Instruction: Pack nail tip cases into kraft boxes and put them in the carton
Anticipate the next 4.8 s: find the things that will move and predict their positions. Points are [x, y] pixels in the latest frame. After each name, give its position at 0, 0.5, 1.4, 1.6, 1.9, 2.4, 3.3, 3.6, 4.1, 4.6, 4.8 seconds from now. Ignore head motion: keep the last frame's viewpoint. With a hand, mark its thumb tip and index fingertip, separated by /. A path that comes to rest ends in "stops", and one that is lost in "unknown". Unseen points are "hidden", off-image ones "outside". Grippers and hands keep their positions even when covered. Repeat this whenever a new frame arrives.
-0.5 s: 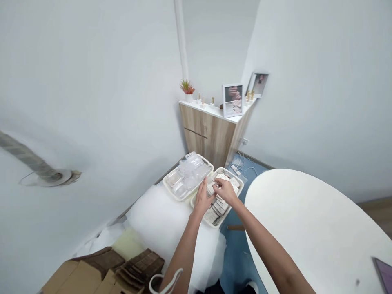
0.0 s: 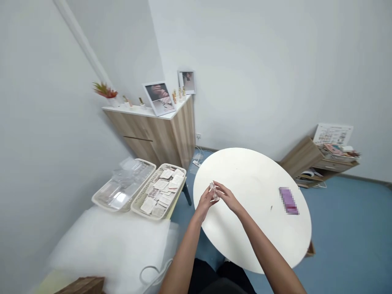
clear plastic nail tip case: [213, 191] [255, 202] [257, 205] [256, 206] [250, 199] [238, 207] [233, 206] stops
card of pink nail tips: hidden hidden hidden hidden hidden hidden hidden hidden [171, 177] [226, 195] [234, 205]
left hand: [213, 189]/[215, 184] [248, 198]/[250, 199] [250, 200]/[251, 205] [245, 195]/[245, 196] [234, 192]/[237, 193] [230, 207]/[224, 198] [174, 189]/[175, 184] [175, 185]/[174, 179] [175, 176]/[176, 176] [224, 200]/[227, 200] [227, 210]/[230, 206]
right hand: [216, 192]/[213, 182] [249, 204]/[246, 193] [252, 205]/[247, 194] [256, 201]/[250, 192] [255, 199]/[251, 192] [248, 209]/[246, 204] [200, 191]/[196, 188] [198, 190]/[194, 187] [203, 186]/[201, 184] [229, 192]/[230, 193] [238, 202]/[237, 202]

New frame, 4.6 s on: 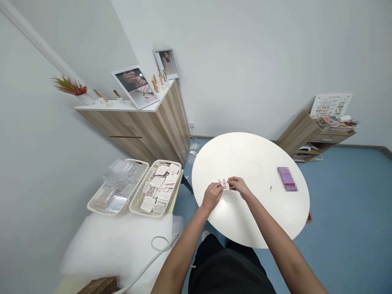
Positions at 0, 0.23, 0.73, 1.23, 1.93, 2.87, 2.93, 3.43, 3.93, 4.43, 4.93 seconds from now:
clear plastic nail tip case: [225, 192] [225, 192] [225, 192] [240, 192] [235, 192] [244, 174] stops
card of pink nail tips: [224, 185] [233, 192] [229, 194] [232, 194] [233, 194] [244, 174] stops
white foam wrap sheet: [119, 251] [119, 251] [119, 251] [119, 251] [119, 251] [119, 251] [119, 251] [119, 251] [122, 257] [175, 224] [239, 189]
left hand: [222, 190]/[225, 190] [226, 199]/[229, 194] [229, 208]/[228, 197] [231, 205]/[228, 194] [228, 207]/[232, 194] [197, 207]/[200, 203] [190, 213]/[194, 208] [172, 257]/[157, 246] [157, 270]/[159, 254] [189, 227]/[193, 215] [248, 205]/[254, 198]
right hand: [227, 181]/[228, 182] [237, 189]/[236, 189] [237, 191]/[234, 190] [248, 190]/[246, 190] [232, 208]/[231, 195] [236, 183]/[237, 174] [230, 184]/[230, 176] [183, 224]/[179, 224] [167, 246]/[162, 249] [200, 204]/[196, 208] [261, 193]/[255, 194]

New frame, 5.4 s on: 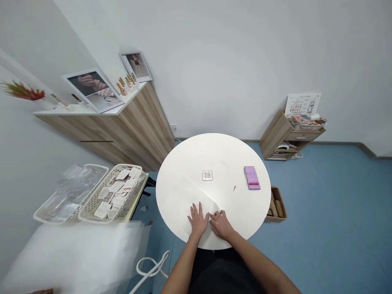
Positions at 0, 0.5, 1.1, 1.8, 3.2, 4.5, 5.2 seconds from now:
clear plastic nail tip case: [208, 175] [208, 175] [208, 175] [210, 174] [207, 195] hidden hidden
white foam wrap sheet: [200, 204] [206, 197] [200, 192] [200, 192] [207, 193] [204, 193] [207, 199]
left hand: [207, 212]/[200, 203] [204, 207]/[201, 195] [197, 199]/[195, 186] [204, 204]/[200, 190] [199, 212]/[202, 213] [201, 210]/[209, 199] [202, 206]/[207, 201]
right hand: [212, 226]/[208, 222] [237, 191]/[238, 186] [224, 180]/[226, 173] [212, 179]/[211, 171] [218, 213]/[215, 211] [214, 197]/[213, 192] [213, 204]/[209, 201]

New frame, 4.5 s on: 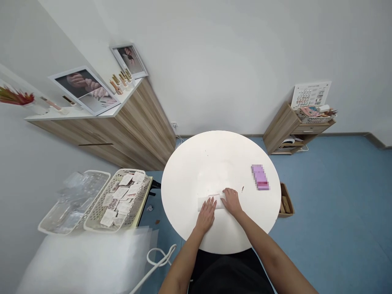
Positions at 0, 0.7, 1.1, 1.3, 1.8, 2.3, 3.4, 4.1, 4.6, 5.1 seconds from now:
white foam wrap sheet: [211, 195] [215, 201] [214, 195] [214, 194] [218, 193] [214, 193] [208, 195] [213, 189] [212, 187] [215, 195]
left hand: [210, 212]/[217, 201] [210, 209]/[215, 204] [209, 197]/[211, 195] [209, 194]/[211, 191] [210, 199]/[215, 192] [218, 211]/[223, 198] [203, 205]/[198, 204] [215, 203]/[217, 198] [212, 205]/[218, 196] [214, 210]/[218, 200]
right hand: [222, 199]/[221, 194] [222, 206]/[217, 204] [219, 195]/[217, 194] [219, 193]/[217, 190] [224, 193]/[228, 187] [226, 196]/[226, 195] [219, 211]/[214, 201] [221, 210]/[214, 201] [223, 203]/[215, 195] [222, 207]/[218, 204]

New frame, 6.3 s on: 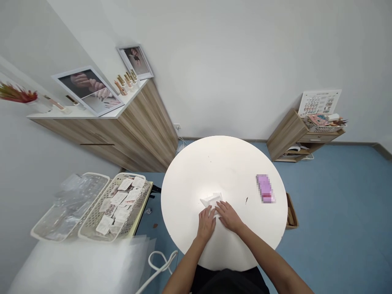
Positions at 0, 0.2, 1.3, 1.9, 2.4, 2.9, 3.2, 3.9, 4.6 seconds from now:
white foam wrap sheet: [212, 203] [212, 197] [216, 188] stops
kraft box blank: hidden hidden hidden outside hidden outside outside hidden [114, 256]
left hand: [212, 216]/[215, 208] [210, 208]/[215, 202] [197, 221]/[196, 211] outside outside outside outside unknown
right hand: [221, 215]/[214, 207] [220, 205]/[213, 201] [220, 205]/[215, 200] [145, 271]/[144, 274] outside outside outside outside [167, 238]/[164, 242]

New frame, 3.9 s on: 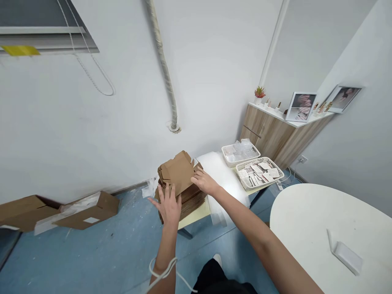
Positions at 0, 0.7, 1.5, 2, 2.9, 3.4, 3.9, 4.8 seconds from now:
kraft box blank: [179, 174] [324, 196] [325, 243] [320, 241] [320, 237] [322, 242] [321, 241] [314, 237]
left hand: [177, 195]/[176, 184] [290, 214]/[299, 207] [299, 257]/[304, 261] [302, 261]/[311, 258] [307, 258]/[309, 261] [303, 261]/[314, 238] stops
right hand: [196, 179]/[193, 184] [336, 226]/[322, 223] [320, 273]/[317, 276] [316, 265]/[316, 269] [330, 244]/[325, 244] [331, 251]/[326, 249] [346, 274]/[336, 278] [322, 266]/[318, 265]

